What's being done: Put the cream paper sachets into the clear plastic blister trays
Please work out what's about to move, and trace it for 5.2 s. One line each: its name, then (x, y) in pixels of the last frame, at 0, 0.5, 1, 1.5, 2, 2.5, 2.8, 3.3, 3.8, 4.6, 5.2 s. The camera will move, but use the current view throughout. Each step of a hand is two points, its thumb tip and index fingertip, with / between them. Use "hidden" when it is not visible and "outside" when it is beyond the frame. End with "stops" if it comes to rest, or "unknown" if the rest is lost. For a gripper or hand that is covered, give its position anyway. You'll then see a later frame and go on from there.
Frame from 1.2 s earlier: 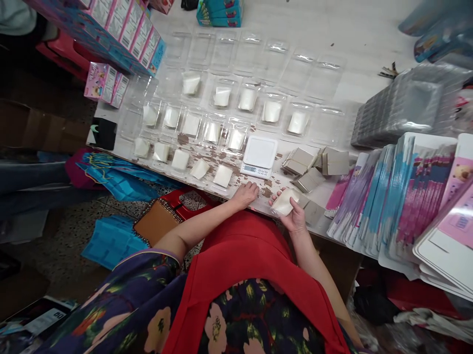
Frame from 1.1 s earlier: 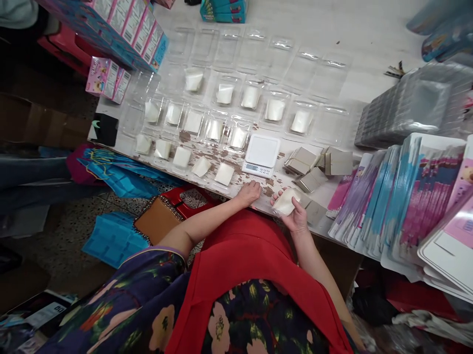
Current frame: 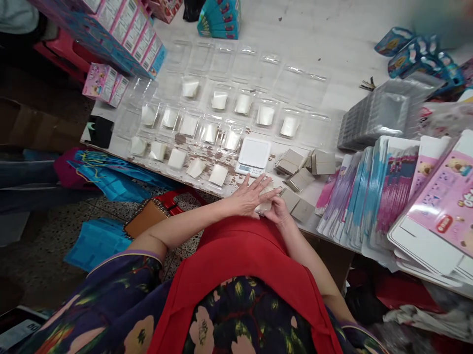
stack of cream paper sheets: (265, 202) (261, 205) (254, 207) (257, 194) (259, 192) (257, 187) (258, 184) (258, 184) (256, 182) (249, 181) (251, 180)
left hand: (260, 213)/(278, 188) (261, 210)/(272, 182) (257, 198)/(258, 197) (248, 195)/(257, 185) (260, 186)/(254, 187) (256, 176)/(252, 181) (254, 174)/(251, 179) (251, 171)/(250, 173) (242, 168)/(240, 170) (245, 177)/(243, 176) (241, 170)/(243, 172)
right hand: (265, 196)/(261, 190) (258, 199)/(257, 185) (253, 205)/(254, 184) (253, 198)/(253, 195) (258, 192)/(260, 188) (259, 190)/(259, 188) (260, 188)/(260, 185) (263, 187)/(263, 184) (262, 183)/(264, 182) (256, 177)/(253, 178) (253, 184)/(255, 177)

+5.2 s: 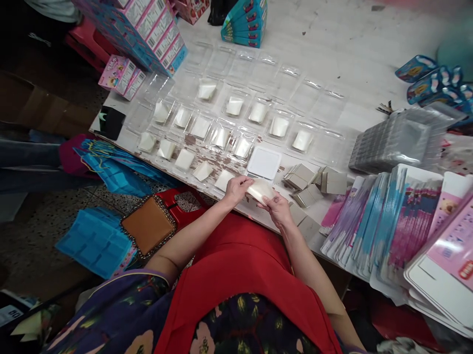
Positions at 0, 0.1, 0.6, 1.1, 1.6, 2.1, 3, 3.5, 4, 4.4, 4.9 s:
stack of cream paper sheets: (260, 192) (260, 190) (258, 191) (262, 192) (262, 195) (264, 192) (258, 192) (260, 164) (264, 162) stops
left hand: (251, 180)/(252, 182) (247, 176)/(247, 175) (250, 181)/(252, 181) (257, 180)/(258, 182) (257, 185)/(257, 180) (257, 199)/(257, 172) (252, 186)/(250, 186) (266, 157)/(266, 159) (268, 167)/(272, 160) (294, 211)/(289, 199) (289, 220)/(284, 207)
right hand: (263, 197)/(264, 189) (264, 196)/(265, 188) (268, 192)/(265, 189) (270, 189)/(263, 186) (262, 195)/(263, 189) (265, 195)/(265, 190) (258, 198)/(261, 196) (271, 220)/(272, 219) (282, 234)/(281, 233) (294, 228)/(290, 229) (292, 228)/(289, 228)

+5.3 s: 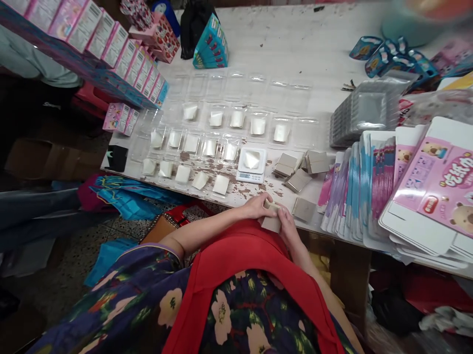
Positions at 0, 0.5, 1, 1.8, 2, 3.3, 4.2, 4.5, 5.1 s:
thick stack of cream paper sheets: (272, 218) (256, 218) (245, 228) (247, 243) (245, 247) (271, 261) (277, 261) (275, 255) (250, 271)
grey cardboard square: (271, 221) (257, 217) (247, 226) (248, 241) (248, 246) (279, 259) (276, 253) (274, 248) (249, 269)
left hand: (275, 214)/(271, 202) (251, 209)/(263, 201) (242, 215)/(249, 214) (242, 228)/(248, 230) (241, 231)/(249, 233) (264, 233)/(262, 230) (267, 245)/(269, 241) (267, 240)/(267, 235) (249, 274)/(278, 254)
right hand: (279, 208)/(276, 203) (261, 208)/(258, 197) (243, 229)/(245, 216) (241, 244)/(250, 227) (240, 248)/(249, 233) (273, 250)/(274, 242) (284, 270)/(289, 222) (280, 254)/(288, 224) (263, 253)/(257, 234)

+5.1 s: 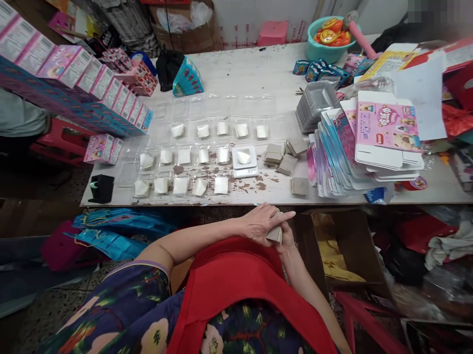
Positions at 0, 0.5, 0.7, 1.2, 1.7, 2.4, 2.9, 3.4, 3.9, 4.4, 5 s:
thick stack of cream paper sheets: (275, 234) (286, 219) (289, 218) (291, 220) (291, 220) (323, 257) (379, 314) outside outside outside (352, 231)
grey cardboard square: (273, 234) (281, 212) (284, 211) (285, 212) (284, 202) (280, 244) (320, 263) hidden hidden hidden hidden
left hand: (274, 246)/(293, 216) (279, 224)/(281, 206) (279, 225)/(278, 214) (283, 223)/(282, 215) (280, 209)/(283, 202) (285, 248)/(281, 247) (329, 268)/(317, 260) unknown
right hand: (280, 220)/(269, 211) (280, 213)/(288, 197) (280, 215)/(292, 198) (285, 215)/(294, 199) (295, 218)/(298, 201) (331, 264)/(329, 241) (397, 326)/(389, 293) outside outside outside (352, 226)/(343, 208)

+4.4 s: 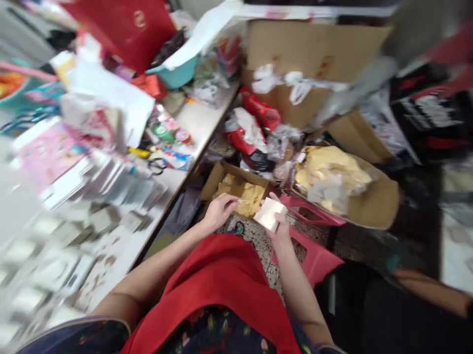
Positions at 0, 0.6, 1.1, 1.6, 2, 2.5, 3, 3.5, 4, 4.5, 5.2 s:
thick stack of cream paper sheets: (271, 213) (129, 252) (31, 291) (22, 287) (29, 275) (42, 276) (54, 281) (44, 286) (64, 267) (73, 263) (66, 282)
thin cream paper sheet: hidden hidden hidden hidden hidden hidden hidden (18, 304) (11, 294) (40, 275) (4, 298)
left hand: (237, 206)/(240, 204) (110, 260)/(123, 253) (20, 305)/(30, 296) (18, 301)/(25, 293) (14, 294)/(29, 283) (21, 292)/(39, 281) (47, 295)/(54, 283) (43, 295)/(51, 291) (33, 291)/(37, 288) (50, 275)/(43, 273) (62, 294)/(73, 286)
right hand: (274, 214)/(273, 195) (125, 250)/(127, 232) (19, 298)/(37, 270) (8, 301)/(27, 271) (17, 288)/(32, 264) (31, 286)/(45, 265) (37, 296)/(55, 272) (25, 302)/(45, 276) (48, 275)/(63, 259) (57, 269)/(73, 254) (51, 296)/(69, 273)

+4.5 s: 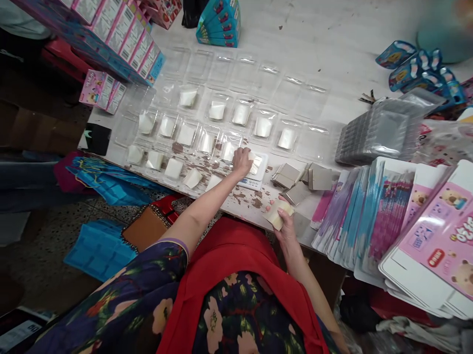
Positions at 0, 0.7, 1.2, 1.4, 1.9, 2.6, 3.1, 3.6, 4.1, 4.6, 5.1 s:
thick stack of cream paper sheets: (280, 213) (264, 212) (266, 210) (267, 210) (267, 208) (264, 206) (273, 208) (275, 212) (268, 211) (268, 207) (271, 208)
thin cream paper sheet: hidden hidden hidden hidden hidden (252, 200) (250, 164) stops
left hand: (250, 159)/(249, 151) (258, 220)/(258, 214) (258, 213)/(257, 213) (258, 212)/(258, 213) (257, 208)/(256, 208) (254, 199)/(252, 200) (249, 165)/(245, 167) (253, 170)/(254, 163) (260, 215)/(264, 208) (262, 212)/(262, 210) (263, 209)/(262, 210)
right hand: (278, 208)/(281, 198) (257, 210)/(264, 197) (257, 208)/(267, 193) (259, 207)/(268, 193) (264, 206)/(268, 191) (265, 206)/(266, 191) (278, 208)/(274, 193) (276, 210)/(274, 196) (264, 210)/(265, 194) (259, 205)/(269, 191) (263, 206)/(272, 191)

